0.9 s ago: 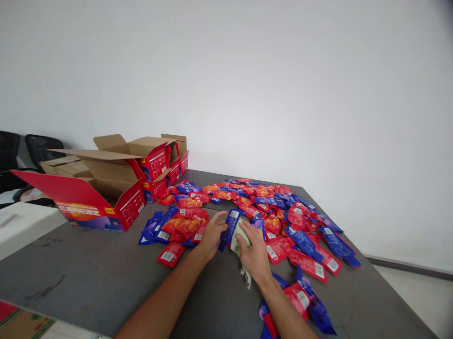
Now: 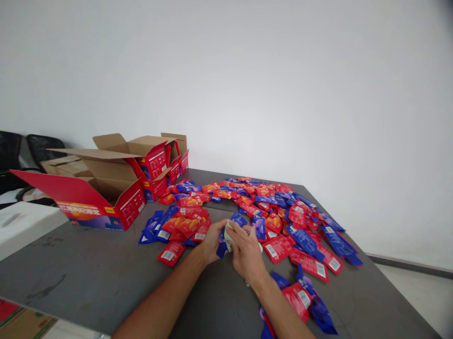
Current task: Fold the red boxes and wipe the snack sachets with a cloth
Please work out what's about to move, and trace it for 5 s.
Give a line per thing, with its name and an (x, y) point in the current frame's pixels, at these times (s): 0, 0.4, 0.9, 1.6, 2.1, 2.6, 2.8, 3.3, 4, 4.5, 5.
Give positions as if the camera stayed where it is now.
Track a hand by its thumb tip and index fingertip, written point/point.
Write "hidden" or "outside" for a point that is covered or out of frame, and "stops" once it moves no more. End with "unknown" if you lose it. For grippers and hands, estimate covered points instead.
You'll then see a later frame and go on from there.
white cloth: (229, 235) (229, 246) (249, 238) (240, 237) (246, 231) (244, 234) (243, 234) (230, 243) (225, 245) (242, 241) (248, 245)
blue snack sachet: (229, 232) (226, 226) (199, 222) (196, 230) stops
red snack sachet: hidden (242, 232) (236, 236) (230, 226) (239, 237) (233, 226) (232, 225) (228, 227) (226, 227) (212, 216) (199, 222)
left hand: (232, 221)/(241, 225) (227, 217)/(231, 210) (211, 223)/(213, 213) (233, 228)/(235, 216) (235, 248)/(246, 221) (233, 228)/(234, 212) (230, 226)/(229, 211) (226, 216)/(242, 224) (227, 217)/(240, 223) (217, 223)/(219, 212) (226, 228)/(230, 222)
right hand: (236, 241)/(225, 229) (234, 248)/(223, 238) (249, 237)/(245, 227) (242, 239)/(235, 228) (249, 234)/(243, 222) (246, 234)/(241, 223) (246, 233)/(243, 222) (232, 244)/(224, 233) (230, 248)/(219, 237) (244, 240)/(237, 229) (251, 241)/(250, 225)

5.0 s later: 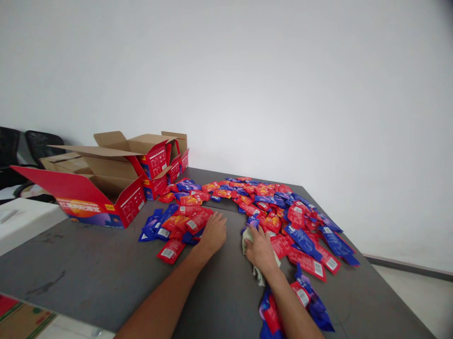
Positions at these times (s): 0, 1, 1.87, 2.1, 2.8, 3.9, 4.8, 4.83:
white cloth: (248, 244) (245, 242) (238, 237) (233, 239) (247, 234) (227, 249) (233, 235) (236, 233)
blue snack sachet: (253, 224) (232, 231) (227, 226) (226, 227) (233, 235) (228, 222) (231, 231) (230, 235)
left hand: (226, 227)/(230, 221) (230, 239)/(234, 222) (232, 222)/(233, 223) (231, 222)/(231, 225) (237, 239)/(239, 234) (231, 223)/(231, 218) (230, 216)/(239, 221) (231, 217)/(240, 222)
right hand: (250, 239)/(249, 225) (248, 241)/(245, 229) (239, 238)/(236, 223) (236, 241)/(232, 225) (247, 232)/(244, 218) (230, 247)/(220, 237) (236, 236)/(233, 223) (238, 234)/(236, 222)

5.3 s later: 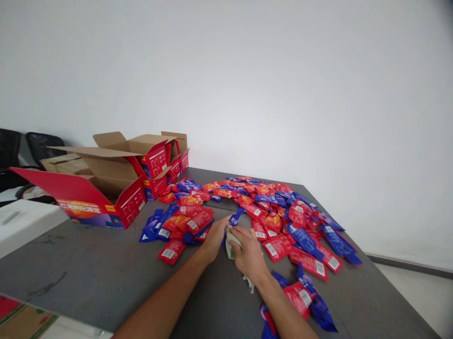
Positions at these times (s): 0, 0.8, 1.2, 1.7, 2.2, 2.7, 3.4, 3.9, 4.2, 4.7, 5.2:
white cloth: (231, 244) (242, 239) (256, 237) (306, 262) (318, 279) (289, 274) (257, 247) (232, 234) (238, 228) (242, 237) (238, 233)
blue snack sachet: (232, 224) (199, 215) (192, 221) stops
bunch of red and blue sachets: (297, 300) (297, 300) (297, 300) (299, 334) (300, 304) (270, 258) (245, 230) hidden hidden hidden hidden
red snack sachet: hidden hidden hidden hidden hidden hidden (237, 222) (228, 227) (230, 244) (227, 233) (230, 233)
left hand: (232, 220)/(238, 218) (213, 221)/(213, 216) (238, 237)/(239, 222) (313, 328)/(303, 269) (311, 315)/(307, 280) (271, 272)/(271, 248) (238, 226)/(236, 213) (231, 217)/(232, 215) (236, 222)/(238, 220) (229, 220)/(227, 216) (232, 218)/(239, 223)
right hand: (234, 241)/(228, 231) (244, 237)/(241, 226) (258, 231)/(255, 221) (308, 256)/(303, 242) (320, 275)/(326, 256) (285, 258)/(284, 241) (256, 233)/(257, 221) (232, 238)/(229, 223) (238, 233)/(234, 220) (242, 234)/(238, 223) (238, 235)/(236, 221)

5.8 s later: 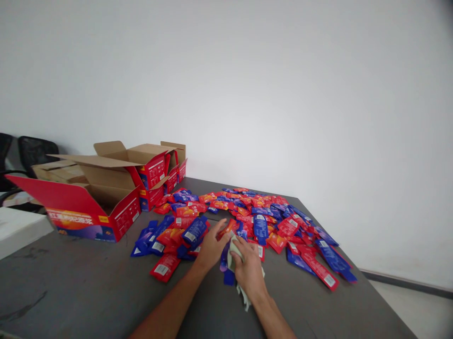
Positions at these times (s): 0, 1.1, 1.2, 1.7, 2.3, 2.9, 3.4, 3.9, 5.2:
white cloth: (234, 256) (241, 257) (240, 254) (241, 245) (242, 252) (228, 253) (225, 271) (249, 257) (235, 250)
red snack sachet: (228, 230) (215, 232) stops
blue snack sachet: (227, 266) (227, 261) (227, 250) (232, 260) (227, 246) (227, 245) (227, 235) (213, 233) (209, 246)
blue snack sachet: hidden hidden hidden hidden hidden (245, 238) (245, 238) (245, 238) (232, 247)
left hand: (228, 233)/(228, 221) (230, 249)/(225, 246) (228, 238)/(224, 237) (232, 232)/(242, 238) (227, 241)/(226, 228) (227, 230)/(234, 234) (228, 234)/(229, 224) (219, 239)/(221, 228) (233, 233)/(232, 240)
right hand: (235, 253)/(231, 240) (243, 250)/(240, 239) (240, 250)/(237, 239) (242, 247)/(239, 234) (243, 247)/(241, 235) (231, 255)/(226, 241) (227, 265)/(217, 251) (251, 248)/(249, 239) (239, 254)/(230, 241)

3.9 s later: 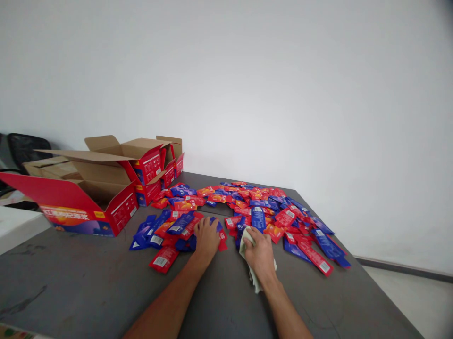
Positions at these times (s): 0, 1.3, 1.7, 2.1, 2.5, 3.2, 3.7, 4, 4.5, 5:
white cloth: (246, 248) (232, 240) (244, 242) (241, 247) (228, 246) (230, 252) (238, 255) (239, 254) (241, 252) (247, 248)
blue snack sachet: (210, 225) (206, 237) (206, 237) hidden hidden hidden hidden hidden hidden hidden
blue snack sachet: (241, 231) (229, 238) (234, 245) (227, 238) (224, 236) (226, 233) (219, 228) (206, 222) (198, 227) (198, 229)
left hand: (217, 231)/(219, 220) (230, 225)/(229, 232) (234, 230)/(230, 239) (223, 225)/(221, 226) (225, 222)/(229, 223) (227, 233)/(231, 221) (227, 244)/(229, 234) (214, 240)/(216, 231) (216, 234)/(216, 227) (238, 230)/(243, 222)
right hand: (248, 239)/(246, 230) (236, 245)/(227, 233) (243, 239)/(238, 228) (240, 237)/(240, 226) (228, 247)/(223, 234) (232, 248)/(224, 236) (240, 246)/(236, 236) (241, 246)/(237, 236) (243, 245)/(239, 235) (250, 240)/(247, 231)

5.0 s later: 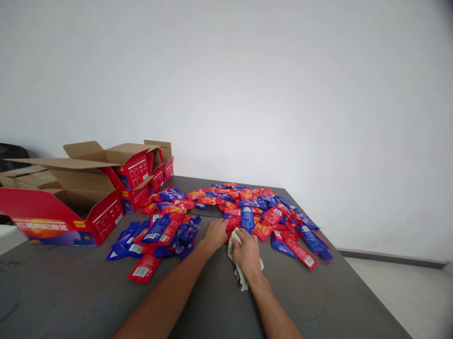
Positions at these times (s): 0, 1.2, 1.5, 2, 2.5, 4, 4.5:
white cloth: (234, 248) (217, 245) (223, 243) (227, 236) (218, 254) (243, 257) (238, 255)
red snack sachet: (232, 228) (222, 226) (217, 230) (219, 238) (219, 228) (200, 235) (200, 235)
red snack sachet: hidden (239, 240) (239, 240) (239, 240) (239, 240) (229, 244) (229, 245)
left hand: (226, 231)/(231, 222) (213, 240)/(217, 218) (214, 231)/(215, 218) (219, 228)/(227, 230) (217, 227)/(221, 225) (221, 249)/(224, 238) (224, 247)/(225, 242)
right hand: (237, 240)/(234, 231) (221, 245)/(215, 233) (225, 239)/(224, 227) (229, 237)/(227, 225) (221, 249)/(215, 236) (242, 243)/(238, 239) (237, 245)/(231, 238)

